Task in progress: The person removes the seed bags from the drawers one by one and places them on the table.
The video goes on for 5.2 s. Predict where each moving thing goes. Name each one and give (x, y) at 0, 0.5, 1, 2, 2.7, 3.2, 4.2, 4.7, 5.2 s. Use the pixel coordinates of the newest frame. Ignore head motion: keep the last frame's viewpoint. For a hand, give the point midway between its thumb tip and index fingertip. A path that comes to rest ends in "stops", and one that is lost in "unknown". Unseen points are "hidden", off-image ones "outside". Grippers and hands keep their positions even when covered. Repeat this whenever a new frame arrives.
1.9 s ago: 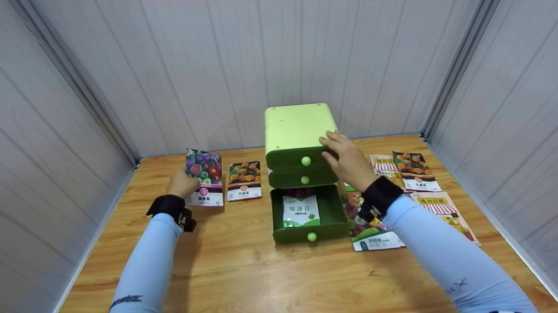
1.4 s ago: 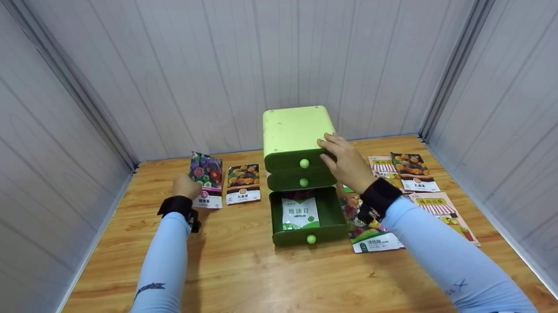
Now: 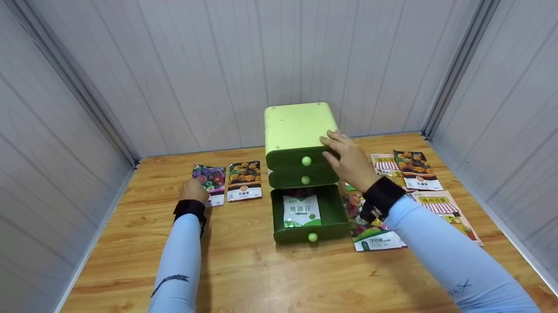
left hand: (200, 192) (202, 194) (199, 188) (257, 193) (285, 202) (292, 204) (301, 203) (296, 200) unknown

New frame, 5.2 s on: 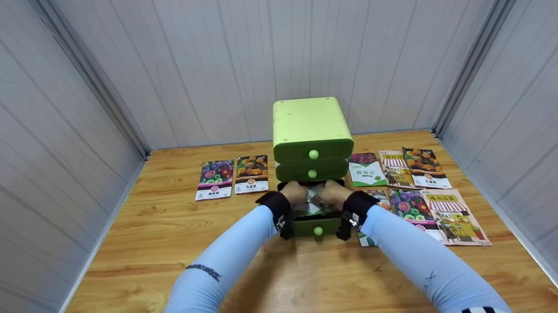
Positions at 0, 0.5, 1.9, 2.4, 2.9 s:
green and white seed packet with pink flowers: (313, 199) (313, 194) (317, 206) (317, 201) (303, 184)
right hand: (312, 197) (316, 192) (330, 201) (323, 197) (319, 175)

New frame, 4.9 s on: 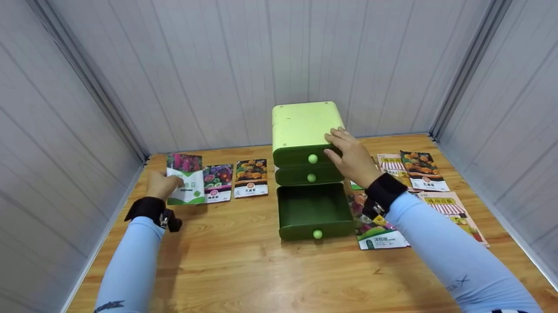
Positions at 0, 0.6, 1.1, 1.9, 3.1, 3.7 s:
green and white seed packet with pink flowers: (185, 179) (175, 185) (180, 184) (181, 187) (183, 189) (191, 192)
left hand: (179, 181) (165, 189) (167, 186) (168, 189) (174, 191) (182, 162)

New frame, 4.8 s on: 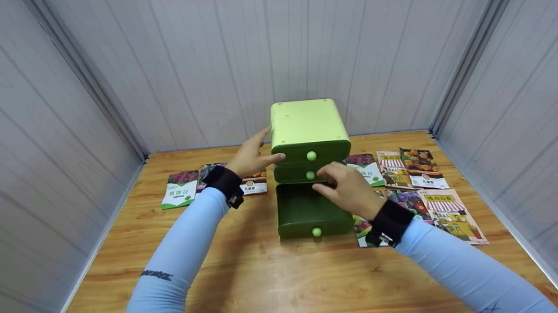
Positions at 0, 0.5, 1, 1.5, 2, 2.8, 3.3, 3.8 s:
dark green drawer with round knob: (314, 211) (314, 211) (313, 211) (312, 209) (312, 205) (309, 196) (308, 192) (306, 190)
right hand: (313, 182) (311, 224) (318, 238) (316, 236) (314, 224) (311, 206) (310, 198) (309, 196)

